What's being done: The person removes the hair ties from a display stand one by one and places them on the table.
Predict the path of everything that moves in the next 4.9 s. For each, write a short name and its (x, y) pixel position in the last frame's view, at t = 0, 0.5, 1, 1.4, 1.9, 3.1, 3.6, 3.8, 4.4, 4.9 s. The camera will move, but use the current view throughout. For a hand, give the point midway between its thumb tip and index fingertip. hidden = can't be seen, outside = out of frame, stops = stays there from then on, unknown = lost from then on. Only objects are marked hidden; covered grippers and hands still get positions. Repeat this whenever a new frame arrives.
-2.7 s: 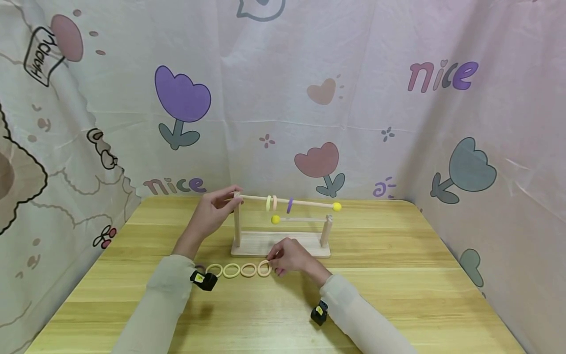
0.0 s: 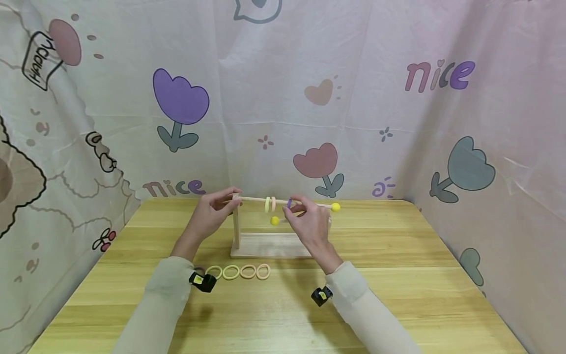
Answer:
purple hair tie: (289, 205) (289, 205) (291, 206) (291, 208) (296, 208) (321, 209) (331, 208) (335, 209) (343, 211) (346, 212)
right hand: (281, 204) (283, 205) (286, 205) (290, 205) (294, 206) (319, 207) (331, 207) (336, 206) (346, 206) (349, 210)

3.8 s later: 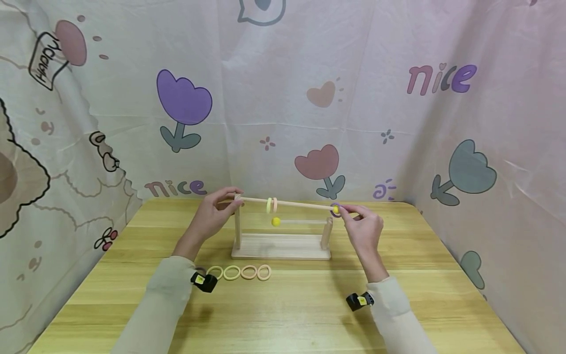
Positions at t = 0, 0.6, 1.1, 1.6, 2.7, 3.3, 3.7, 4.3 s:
purple hair tie: (336, 210) (344, 212) (348, 213) (345, 218) (309, 237) (300, 249) (292, 257) (285, 267)
right hand: (337, 208) (347, 208) (350, 211) (344, 215) (307, 236) (296, 247) (288, 255) (280, 264)

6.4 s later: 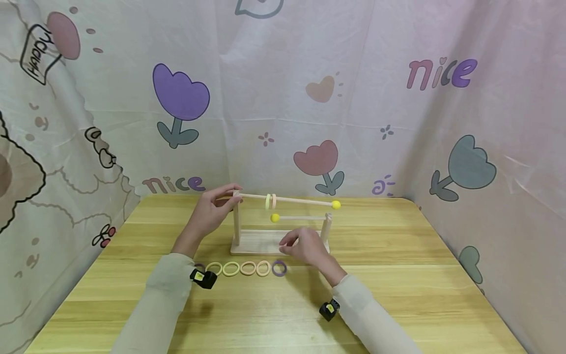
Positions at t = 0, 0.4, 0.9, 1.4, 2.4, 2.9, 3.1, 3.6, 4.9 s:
peach hair tie: (274, 201) (274, 201) (274, 201) (274, 201) (279, 203) (285, 203) (287, 203) (293, 203) (315, 205)
right hand: (274, 250) (276, 226) (274, 213) (268, 209) (272, 207) (279, 208) (282, 207) (290, 208) (313, 210)

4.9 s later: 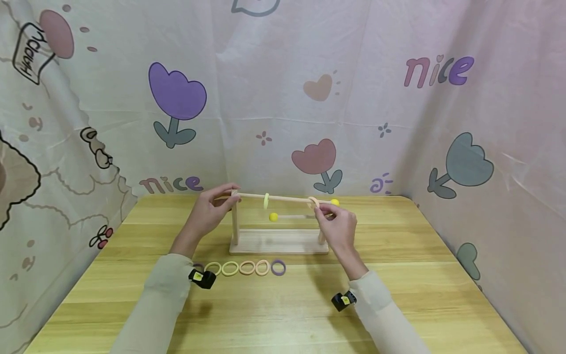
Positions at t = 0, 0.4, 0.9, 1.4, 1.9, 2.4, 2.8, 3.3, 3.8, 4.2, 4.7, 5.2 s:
peach hair tie: (314, 204) (323, 205) (330, 203) (335, 204) (337, 204) (341, 203) (345, 200) (333, 211) (317, 226) (310, 239) (302, 249) (296, 258)
right hand: (311, 209) (321, 209) (330, 209) (335, 208) (338, 206) (342, 205) (347, 204) (336, 215) (319, 230) (308, 243) (301, 252) (295, 263)

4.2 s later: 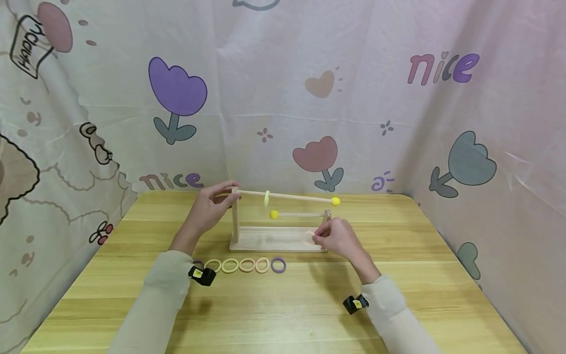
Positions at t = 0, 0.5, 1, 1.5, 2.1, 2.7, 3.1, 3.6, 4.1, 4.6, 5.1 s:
peach hair tie: (310, 238) (302, 248) (297, 257) (294, 259) (295, 263) stops
right hand: (308, 241) (302, 250) (296, 261) (295, 265) (297, 270) (298, 266) (296, 254) (285, 233) (275, 219) (268, 212) (260, 206)

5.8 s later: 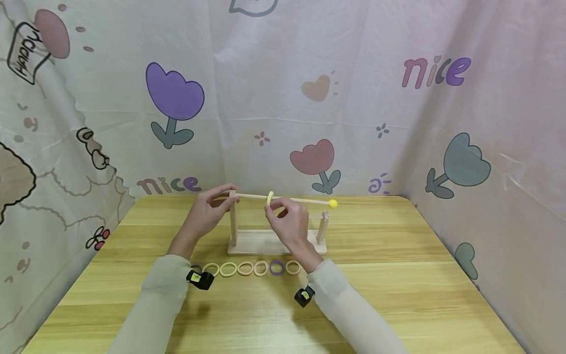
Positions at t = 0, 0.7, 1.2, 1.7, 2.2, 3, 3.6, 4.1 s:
pale yellow hair tie: (270, 199) (282, 201) (293, 203) (302, 203) (309, 203) (323, 204) (332, 204) (338, 204)
right hand: (261, 208) (275, 210) (286, 211) (296, 211) (303, 211) (318, 213) (327, 212) (334, 213)

